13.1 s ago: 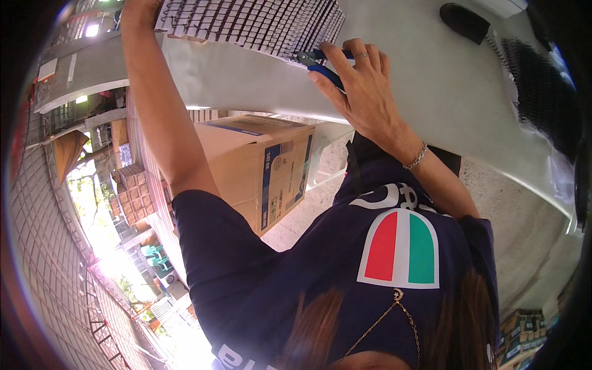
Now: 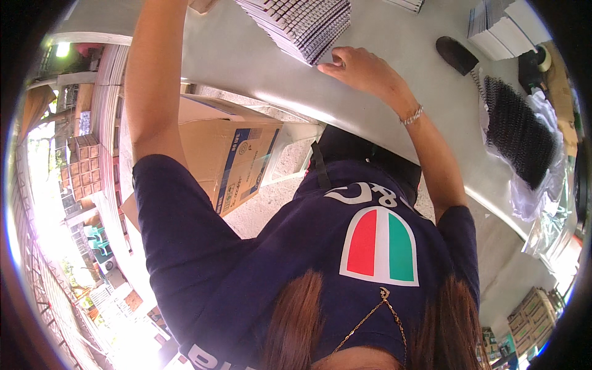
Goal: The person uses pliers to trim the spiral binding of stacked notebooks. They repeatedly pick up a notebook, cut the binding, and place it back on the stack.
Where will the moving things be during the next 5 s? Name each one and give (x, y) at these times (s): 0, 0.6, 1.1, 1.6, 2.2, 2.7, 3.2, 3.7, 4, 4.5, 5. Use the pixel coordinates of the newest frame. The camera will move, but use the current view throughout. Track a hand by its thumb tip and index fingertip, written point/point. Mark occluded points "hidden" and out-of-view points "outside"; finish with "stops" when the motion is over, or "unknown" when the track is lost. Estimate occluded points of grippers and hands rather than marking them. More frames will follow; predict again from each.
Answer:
blue-handled cutting pliers: hidden (412, 58) (412, 58) (412, 58) (411, 58) (379, 66) (334, 78) stops
right hand: (321, 66)/(340, 64) (351, 55)/(361, 47) (310, 66)/(319, 62) (316, 67)/(323, 64) (409, 74)/(428, 53) (379, 86)/(393, 58) (338, 98)/(348, 67) (333, 96)/(344, 67) (332, 95)/(341, 67) (331, 93)/(339, 67) (329, 82)/(341, 73)

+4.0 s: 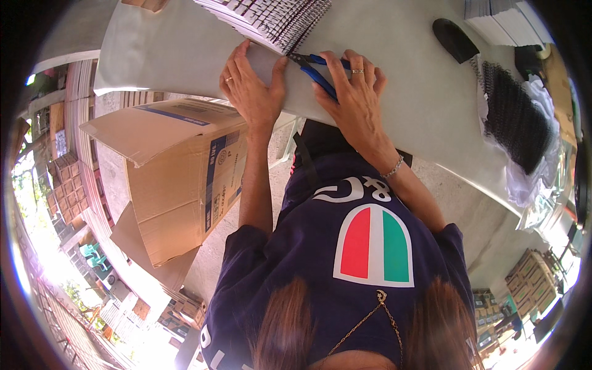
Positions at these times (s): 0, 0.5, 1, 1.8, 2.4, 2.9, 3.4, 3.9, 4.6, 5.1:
blue-handled cutting pliers: (313, 68) (312, 68) (316, 66) (334, 55) (409, 49) stops
stack of purple-covered spiral notebooks: (270, 19) (270, 19) (270, 19) (270, 19) (270, 19) outside outside outside outside outside
left hand: (284, 59)/(247, 42) (285, 59)/(247, 42) (288, 58)/(248, 41) (290, 60)/(240, 41) (304, 52)/(220, 24) (305, 51)/(226, 24) (313, 48)/(233, 26) (313, 48)/(235, 25) (295, 38)/(221, 26) (267, 14)/(196, 19)
right hand: (315, 88)/(325, 55) (315, 85)/(322, 56) (312, 74)/(325, 62) (337, 66)/(341, 47) (333, 46)/(336, 22) (299, 45)/(317, 20) (312, 47)/(321, 20) (315, 44)/(325, 20) (299, 38)/(304, 15) (265, 8)/outside

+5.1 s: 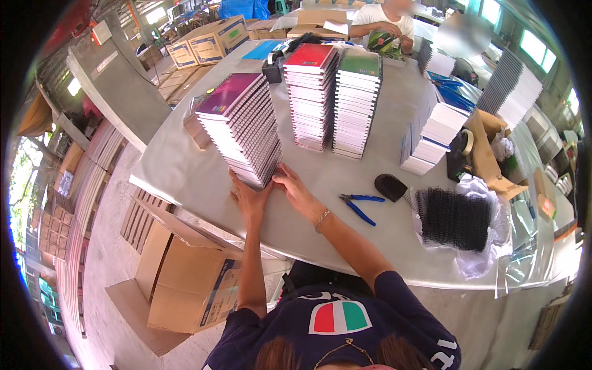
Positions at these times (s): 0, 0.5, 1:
stack of purple-covered spiral notebooks: (242, 129) (249, 110) (268, 90)
left hand: (273, 181)/(228, 171) (275, 158)/(234, 147) (292, 140)/(254, 127)
right hand: (272, 176)/(276, 163) (275, 166)/(278, 155) (296, 206)/(290, 197)

